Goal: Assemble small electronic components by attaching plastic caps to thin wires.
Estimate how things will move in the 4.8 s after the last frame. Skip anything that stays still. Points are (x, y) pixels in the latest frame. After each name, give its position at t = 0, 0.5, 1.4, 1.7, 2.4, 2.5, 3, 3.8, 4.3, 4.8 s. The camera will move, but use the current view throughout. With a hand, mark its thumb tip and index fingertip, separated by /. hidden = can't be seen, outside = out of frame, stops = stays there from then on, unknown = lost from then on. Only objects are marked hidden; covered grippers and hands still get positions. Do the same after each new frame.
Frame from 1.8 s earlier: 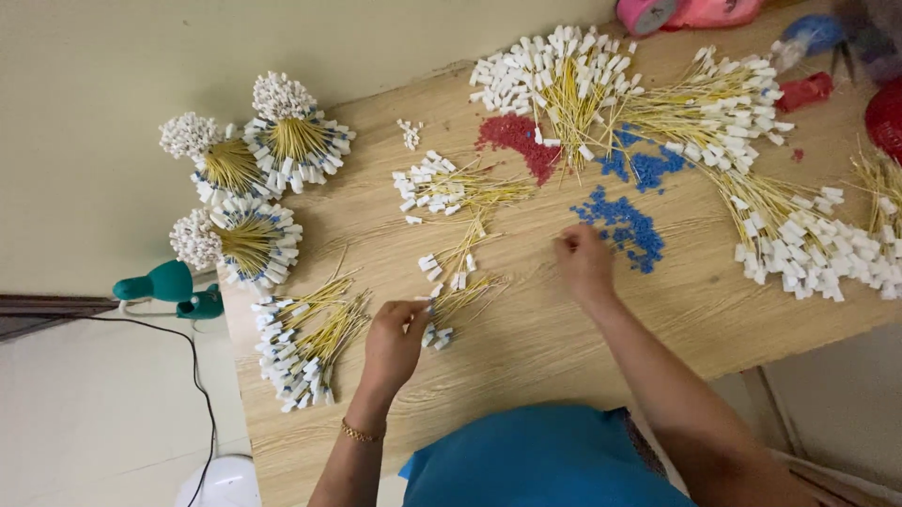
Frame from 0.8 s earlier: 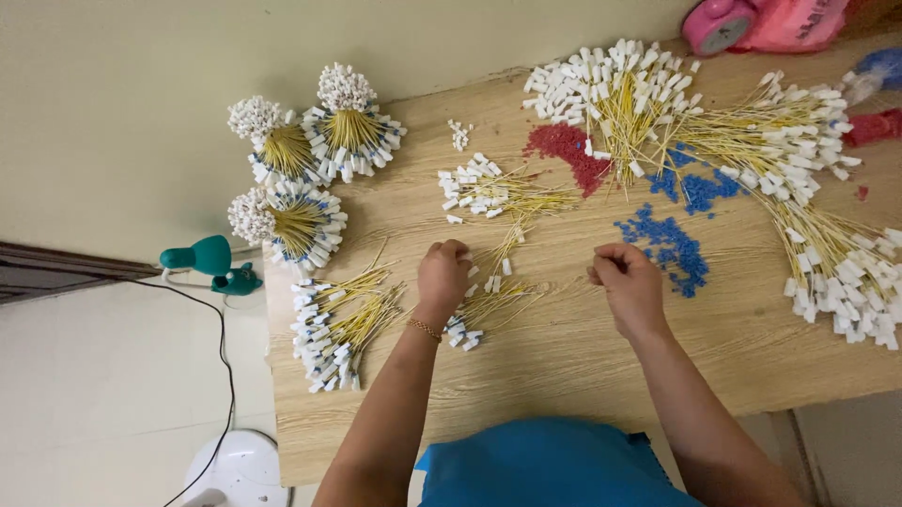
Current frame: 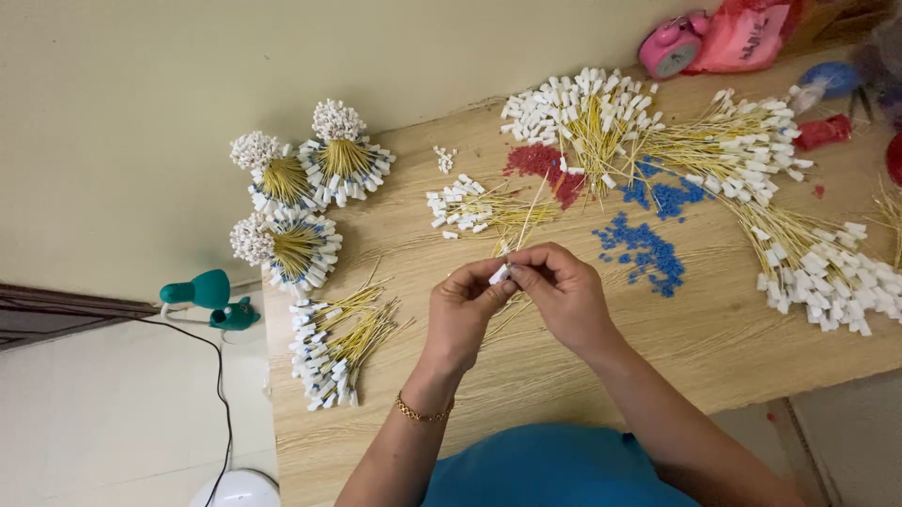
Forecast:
yellow wire with white connector: hidden hidden hidden hidden hidden (464, 266) (479, 259) (501, 270) (495, 271) (443, 321)
left hand: (508, 285)/(508, 266) (507, 283)/(505, 266) (459, 288)/(454, 271) (489, 276)/(472, 256) (461, 267)/(458, 261) (462, 269)/(458, 261) (474, 269)/(480, 255) (494, 280)/(502, 266) (490, 275)/(501, 265) (432, 322)/(438, 316)
right hand: (516, 271)/(513, 264) (517, 283)/(503, 267) (502, 332)/(492, 318) (505, 349)/(498, 335) (585, 267)/(596, 269) (585, 267)/(595, 268) (517, 265)/(520, 258) (505, 276)/(505, 267) (502, 280)/(501, 269) (597, 265)/(604, 262)

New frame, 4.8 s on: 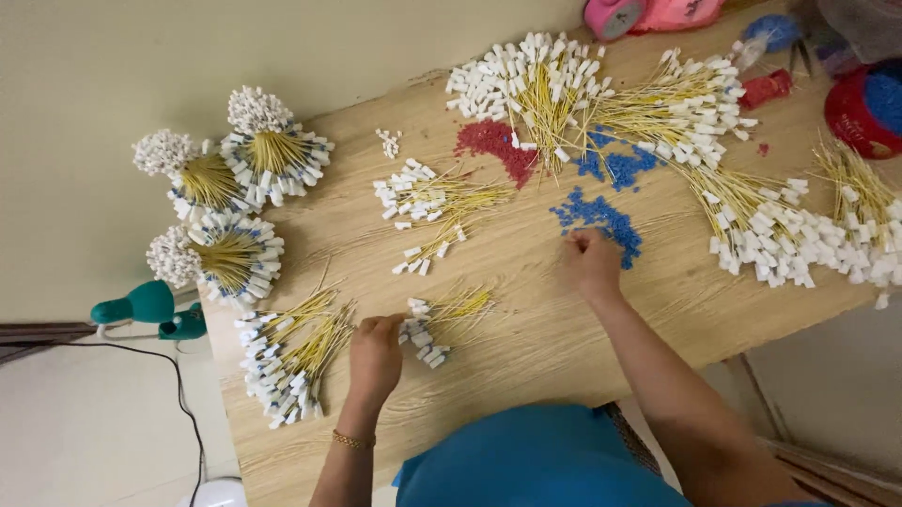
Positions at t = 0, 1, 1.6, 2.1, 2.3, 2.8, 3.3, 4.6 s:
yellow wire with white connector: hidden (417, 252) (470, 288) (465, 303) (461, 305) (445, 292) hidden hidden
yellow wire with white connector: hidden hidden hidden hidden hidden hidden (393, 276) (467, 289)
left hand: (397, 325)/(402, 317) (422, 256)/(419, 243) (466, 302)/(468, 270) (470, 315)/(470, 293) (468, 316)/(466, 294) (443, 300)/(443, 284) (403, 298)/(398, 281) (469, 305)/(471, 287)
right hand: (568, 241)/(575, 237) (491, 256)/(484, 250) (486, 297)/(479, 288) (476, 307)/(471, 298) (471, 306)/(465, 294) (476, 295)/(466, 279) (568, 257)/(572, 254) (478, 291)/(469, 280)

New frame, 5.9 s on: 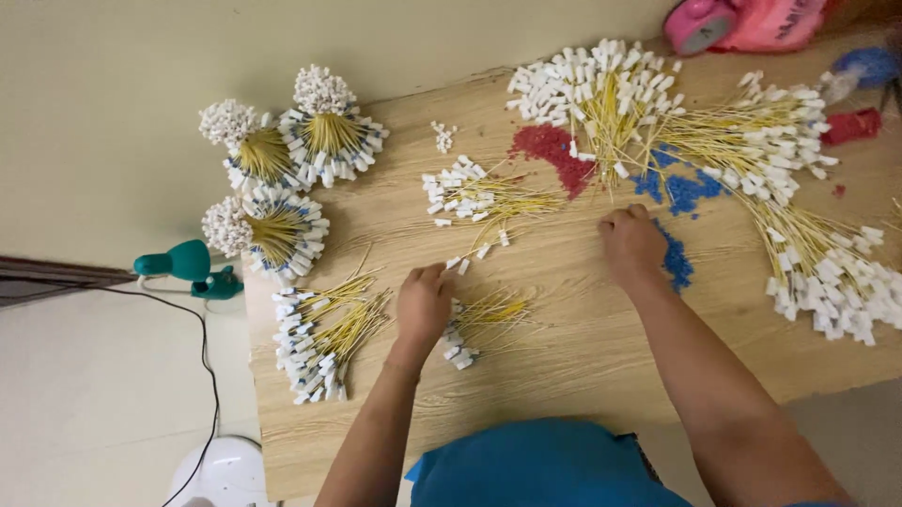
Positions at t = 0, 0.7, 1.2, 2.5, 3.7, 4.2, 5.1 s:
yellow wire with white connector: (452, 263) (489, 281) (508, 310) hidden hidden hidden hidden
yellow wire with white connector: (464, 266) (464, 266) (464, 266) (457, 258) (516, 321) (519, 315) hidden
left hand: (445, 282)/(443, 267) (495, 291)/(493, 269) (513, 319)/(517, 298) (458, 261)/(453, 256) (521, 320)/(529, 295) (518, 315)/(530, 290) (464, 279)/(460, 267)
right hand: (603, 224)/(607, 222) (524, 281)/(521, 272) (524, 313)/(513, 299) (595, 227)/(603, 227) (529, 308)/(525, 304) (527, 312)/(519, 299) (608, 259)/(617, 258)

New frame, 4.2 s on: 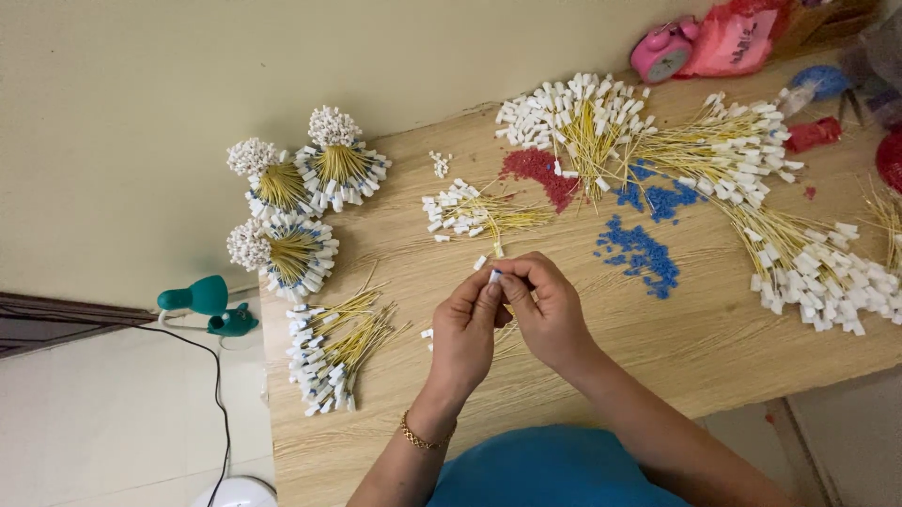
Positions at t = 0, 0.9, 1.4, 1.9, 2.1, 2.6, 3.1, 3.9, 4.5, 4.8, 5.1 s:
yellow wire with white connector: (481, 262) (481, 262) (481, 262) (474, 269) (474, 273) (487, 284) (497, 298) (490, 292) hidden hidden hidden
yellow wire with white connector: (443, 238) (443, 238) (443, 238) (443, 238) (443, 238) (443, 238) (443, 238) (443, 238) (443, 238) (442, 244) (449, 267)
left hand: (497, 286)/(507, 267) (458, 285)/(454, 276) (483, 294)/(459, 264) (479, 279)/(469, 265) (478, 278)/(473, 271) (496, 293)/(495, 278) (509, 307)/(507, 286) (494, 299)/(497, 286) (429, 268)/(429, 251) (436, 259)/(434, 254) (445, 286)/(440, 284)
right hand: (503, 279)/(496, 269) (586, 263)/(595, 262) (578, 263)/(590, 251) (563, 274)/(571, 272) (539, 274)/(534, 267) (511, 286)/(511, 277) (512, 295)/(509, 288) (502, 301)/(491, 286) (598, 287)/(601, 275) (594, 275)/(600, 261) (594, 263)/(604, 258)

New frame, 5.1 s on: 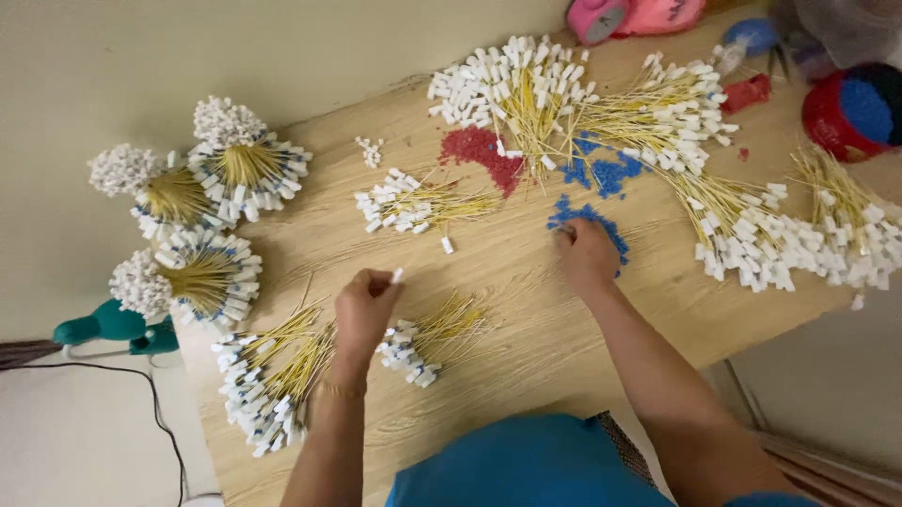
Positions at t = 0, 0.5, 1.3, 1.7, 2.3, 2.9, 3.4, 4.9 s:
yellow wire with white connector: (397, 276) (403, 322) (450, 384) (450, 374) (409, 339) hidden hidden hidden
yellow wire with white connector: (447, 245) (447, 245) (447, 245) (447, 245) (447, 245) (431, 250) (422, 265) (395, 333)
left hand: (397, 285)/(390, 282) (416, 314)/(417, 290) (463, 340)/(465, 314) (460, 332)/(464, 308) (417, 335)/(413, 317) (437, 255)/(422, 255) (434, 270)/(423, 254) (402, 328)/(401, 317)
right hand: (557, 236)/(567, 228) (523, 251)/(524, 243) (470, 327)/(466, 323) (469, 329)/(459, 313) (528, 297)/(525, 276) (554, 246)/(561, 240) (545, 232)/(556, 231) (497, 272)/(493, 257)

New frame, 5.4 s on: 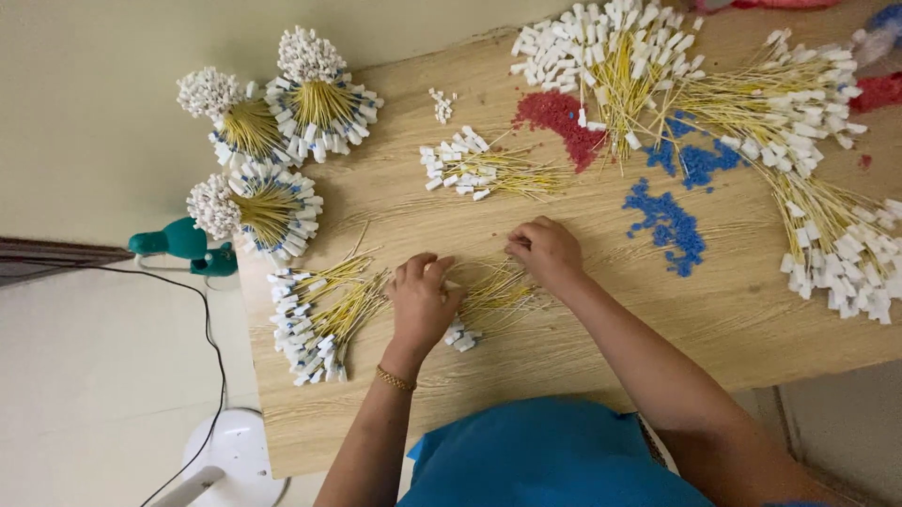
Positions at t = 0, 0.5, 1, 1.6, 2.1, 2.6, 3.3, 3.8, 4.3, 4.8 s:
bunch of yellow wires with white connectors: (481, 168) (481, 168) (481, 168) (488, 173) (485, 206) (478, 230) stops
bunch of yellow wires with blue-capped connectors: (476, 301) (482, 307) (485, 320) (482, 324) (482, 324) (482, 324) (482, 324) (482, 324) (482, 324) hidden
left hand: (459, 293)/(450, 263) (485, 321)/(468, 277) (483, 327)/(482, 301) (484, 225)/(481, 146) (484, 241)/(474, 189) (456, 270)/(427, 233) (439, 278)/(427, 266) (478, 282)/(472, 268) (508, 334)/(510, 303) (507, 334)/(507, 304)
right hand: (506, 250)/(515, 240) (531, 221)/(536, 214) (504, 236)/(512, 225) (543, 218)/(547, 213) (622, 199)/(624, 194) (630, 244)/(639, 242) (616, 262)/(617, 254) (518, 300)/(514, 289) (518, 318)/(510, 310) (516, 336)/(500, 313)

